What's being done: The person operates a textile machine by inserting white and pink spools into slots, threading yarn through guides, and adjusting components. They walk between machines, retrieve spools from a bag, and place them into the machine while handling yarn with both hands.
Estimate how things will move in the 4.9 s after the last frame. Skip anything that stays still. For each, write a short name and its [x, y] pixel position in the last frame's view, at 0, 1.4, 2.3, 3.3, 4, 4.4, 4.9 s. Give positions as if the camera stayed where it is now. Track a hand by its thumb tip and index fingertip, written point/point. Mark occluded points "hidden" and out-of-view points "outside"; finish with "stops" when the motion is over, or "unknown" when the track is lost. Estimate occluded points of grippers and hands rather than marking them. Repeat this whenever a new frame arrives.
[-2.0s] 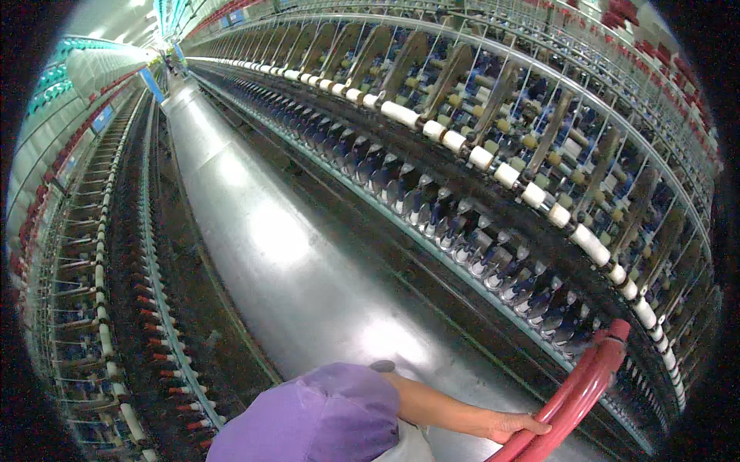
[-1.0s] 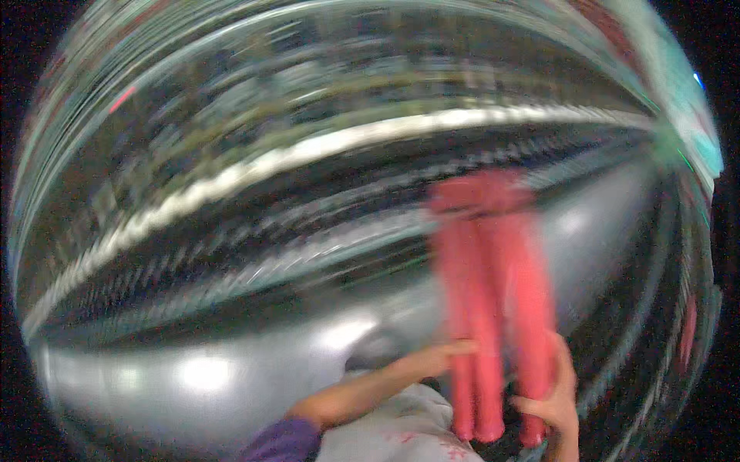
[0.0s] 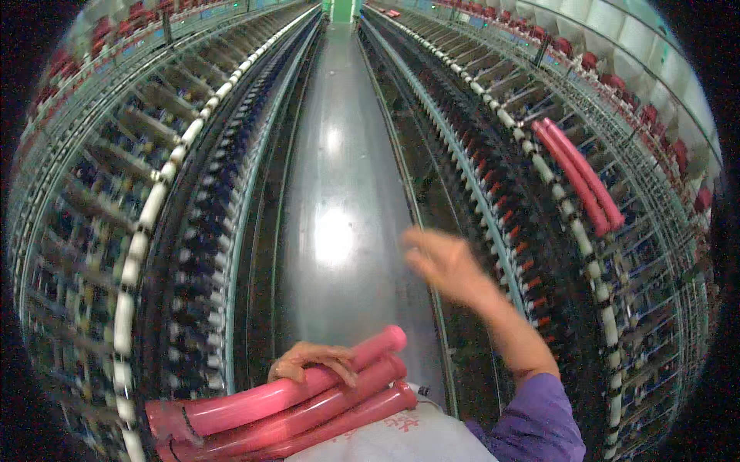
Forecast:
bundle of pink tubes: [283, 410] [344, 45] [332, 28] [337, 14] [344, 9] stops
pair of pink tubes: [579, 174] [349, 34] hidden hidden hidden hidden hidden
pair of pink tubes: [392, 13] [392, 13] [392, 13] [398, 17] [345, 7] hidden hidden
left hand: [295, 379]/[352, 360] [360, 44]/[373, 47] [325, 27]/[332, 27] [338, 13]/[343, 16] [345, 8]/[350, 9] [341, 10]/[346, 9] [342, 8]/[344, 7]
right hand: [422, 265]/[419, 245] [349, 48]/[342, 38] [362, 40]/[361, 39] [402, 20]/[403, 14] [351, 11]/[349, 9] [378, 11]/[379, 8] [378, 8]/[380, 6]

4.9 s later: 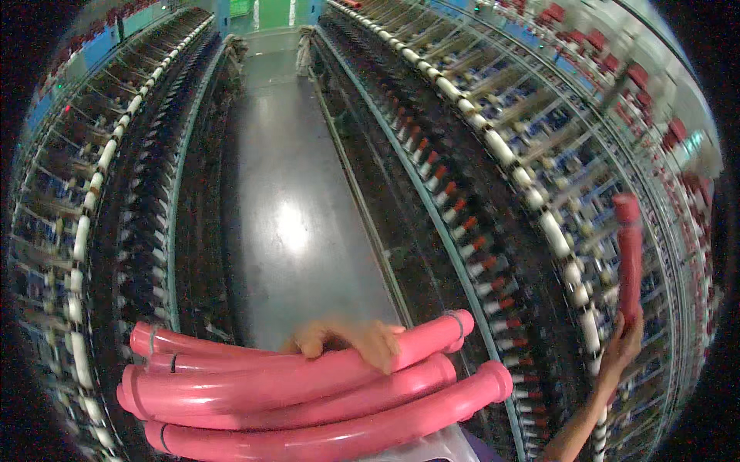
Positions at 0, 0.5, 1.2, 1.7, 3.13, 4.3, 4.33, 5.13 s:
bundle of pink tubes: [312, 398] [235, 92] [279, 22] [276, 19] outside outside outside outside
coral pink tube: [630, 277] [260, 128] [279, 42] [272, 27] [270, 1] outside outside outside
coral pink tube: [350, 3] hidden hidden hidden outside outside outside outside
left hand: [306, 356]/[346, 362] [234, 115]/[258, 113] [252, 36]/[266, 35] [250, 22]/[258, 22] [270, 4]/[278, 3] outside outside outside
right hand: [621, 314]/[635, 302] [226, 136]/[217, 121] [353, 55]/[355, 56] [363, 61]/[363, 63] outside [280, 8]/[281, 10] [279, 10]/[280, 12] outside/[256, 1]

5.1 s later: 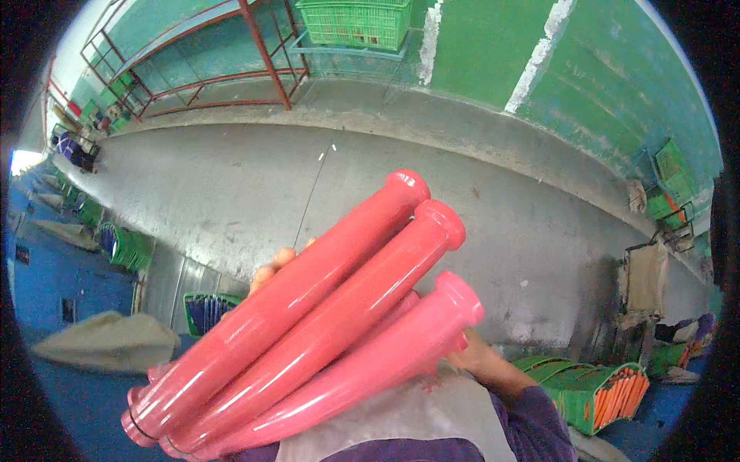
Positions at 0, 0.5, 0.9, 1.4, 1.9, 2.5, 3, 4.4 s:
bundle of pink tubes: [318, 341] [354, 22] [352, 6] outside [421, 14] hidden hidden hidden
coral pink tube: [326, 335] [354, 53] [339, 19] hidden hidden hidden hidden hidden
coral pink tube: [283, 303] [336, 41] [327, 10] hidden hidden hidden hidden hidden
left hand: [249, 283]/[262, 246] [327, 46]/[340, 27] [323, 12]/[335, 9] [385, 0]/[387, 4] [425, 12]/[428, 16] [476, 148]/[479, 154] [536, 305]/[536, 308] unknown
right hand: [431, 359]/[424, 318] [424, 107]/[427, 108] [393, 31]/[385, 37] outside [432, 78]/[425, 80] [458, 195]/[455, 201] [340, 278]/[335, 275] outside

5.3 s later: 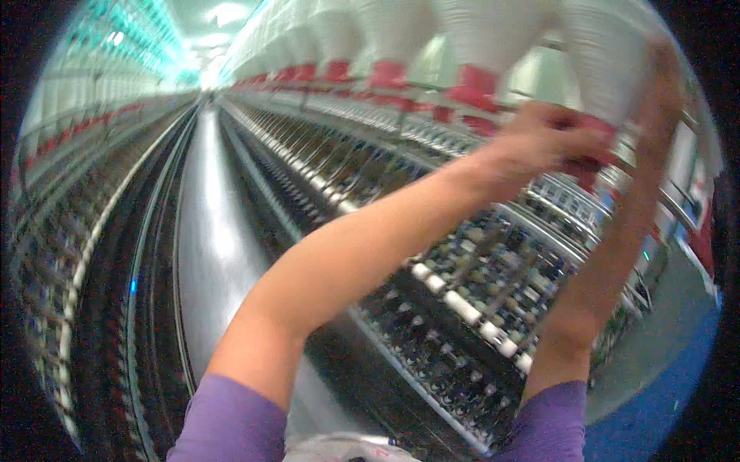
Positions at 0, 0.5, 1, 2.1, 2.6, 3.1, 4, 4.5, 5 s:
orange bobbin with white yarn: hidden hidden [121, 274] [119, 240] [140, 266] [141, 257] [151, 292] [205, 386] [194, 390]
left hand: [599, 137]/[601, 147] [318, 308]/[325, 303] [143, 284]/[145, 284] [108, 240]/[100, 244] [116, 277]/[115, 278] [117, 271]/[115, 263] [151, 284]/[152, 294] [186, 395]/[197, 395] [178, 394]/[189, 396]
right hand: [607, 49]/[617, 43] [366, 298]/[367, 296] [254, 283]/[255, 279] [156, 258]/[152, 259] [120, 275]/[120, 276] [157, 270]/[157, 275] [123, 243]/[124, 245] [132, 282]/[133, 282] [154, 288]/[155, 287]

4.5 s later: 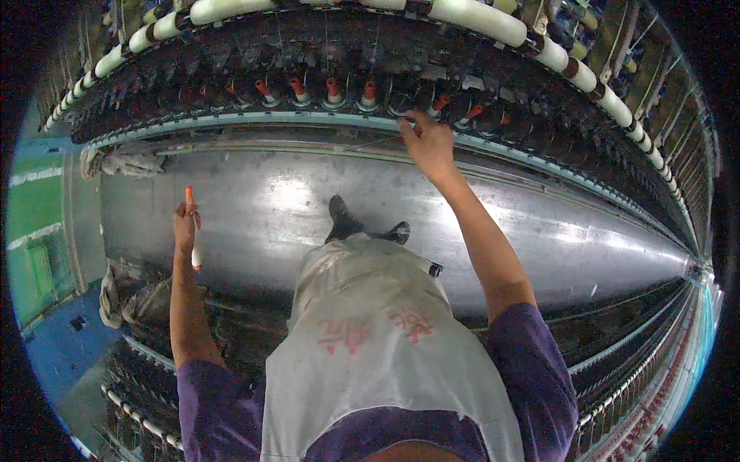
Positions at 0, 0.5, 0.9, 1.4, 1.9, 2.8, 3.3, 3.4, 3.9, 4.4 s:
orange bobbin with white yarn: [193, 229] [201, 207] [192, 218] [208, 177] [380, 115] [399, 103] stops
white clearer roller: [478, 17] [478, 17] [478, 17] [478, 17] [478, 17] [478, 17] [458, 7] [462, 4] [428, 195] [373, 158]
left hand: [190, 198]/[198, 207] [201, 181]/[207, 191] [195, 193]/[201, 196] [202, 152]/[206, 158] [371, 125]/[372, 107] [409, 100]/[402, 86] [500, 20]/[503, 10] [524, 13]/[523, 3] [435, 226]/[483, 214] [375, 178]/[420, 154]
right hand: [409, 126]/[414, 127] [405, 172]/[409, 173] [405, 151]/[403, 136] [411, 133]/[406, 120] [452, 130]/[443, 133] outside [411, 143]/[404, 142] [420, 123]/[412, 123] outside outside/[488, 6]

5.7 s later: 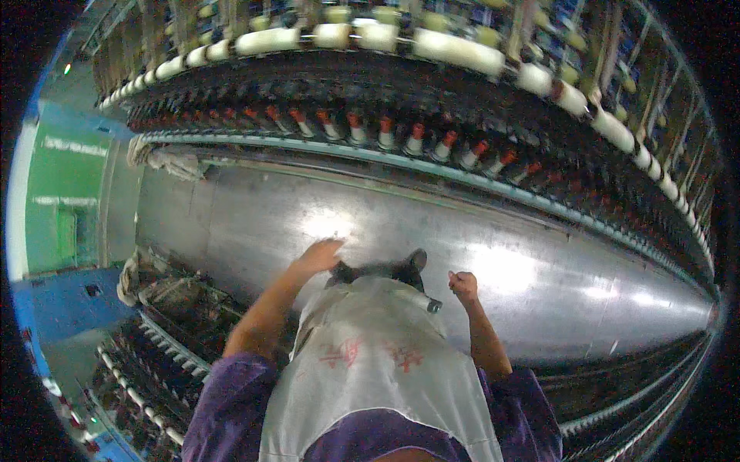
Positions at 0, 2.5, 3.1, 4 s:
left hand: [337, 257]/[340, 244] [143, 266]/[144, 266] [91, 245]/[94, 245] [95, 287]/[98, 289]
right hand: [449, 276]/[453, 288] [110, 190]/[112, 189] [113, 187]/[115, 184] [96, 252]/[98, 251]

